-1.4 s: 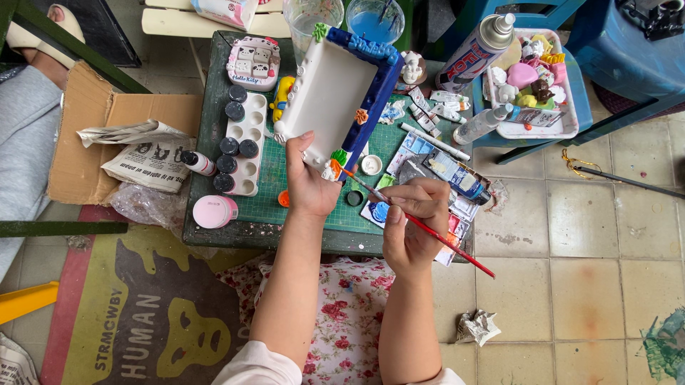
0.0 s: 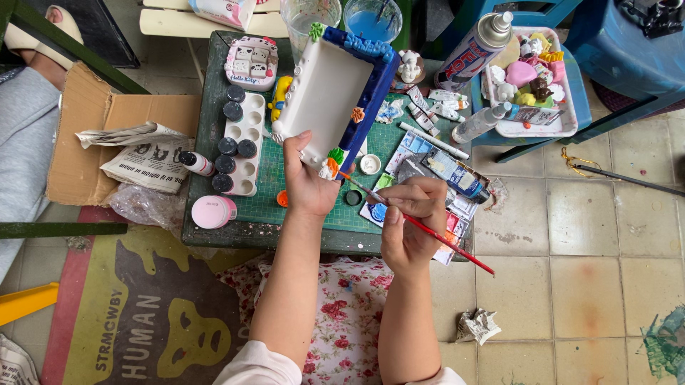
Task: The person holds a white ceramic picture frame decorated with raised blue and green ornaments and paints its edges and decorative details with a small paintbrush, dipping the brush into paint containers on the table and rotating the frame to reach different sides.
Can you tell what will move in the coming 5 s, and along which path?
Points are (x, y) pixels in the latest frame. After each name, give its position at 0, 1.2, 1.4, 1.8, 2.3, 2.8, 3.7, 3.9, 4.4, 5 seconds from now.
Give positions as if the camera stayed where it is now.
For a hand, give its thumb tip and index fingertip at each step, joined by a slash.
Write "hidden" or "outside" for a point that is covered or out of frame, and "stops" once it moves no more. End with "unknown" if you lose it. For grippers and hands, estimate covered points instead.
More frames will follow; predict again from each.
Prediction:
red-handled paintbrush: (416, 221) (418, 219) (420, 219) (420, 221) (431, 219) (419, 220) (419, 226) (415, 226) (420, 228) (414, 219)
right hand: (389, 200)/(398, 203) (395, 198)/(404, 202) (398, 201)/(407, 204) (396, 201)/(405, 204) (415, 199)/(420, 203) (397, 197)/(408, 205) (398, 204)/(408, 211) (394, 203)/(404, 213) (399, 205)/(408, 212) (391, 197)/(402, 202)

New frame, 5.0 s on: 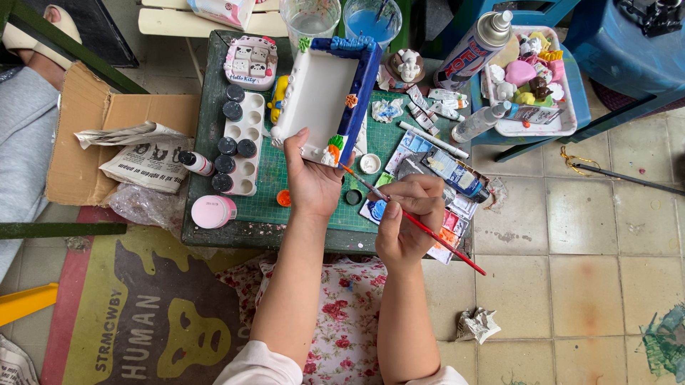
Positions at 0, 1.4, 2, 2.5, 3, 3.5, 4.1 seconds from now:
white and blue ceramic picture frame: (325, 101) (324, 100) (328, 90) (361, 106) (365, 106) (365, 107) (331, 103)
red-handled paintbrush: (412, 218) (405, 220) (531, 215) (492, 265) (468, 259) (497, 267) (487, 219)
left hand: (299, 130)/(320, 119) (299, 129)/(319, 115) (310, 126)/(328, 110) (339, 147)/(345, 120) (342, 144)/(347, 120) (340, 139)/(356, 121) (318, 138)/(330, 120)
right hand: (389, 196)/(399, 202) (383, 197)/(393, 201) (525, 202)/(526, 205) (485, 255)/(485, 258) (457, 251)/(461, 252) (492, 255)/(492, 259) (486, 210)/(498, 210)

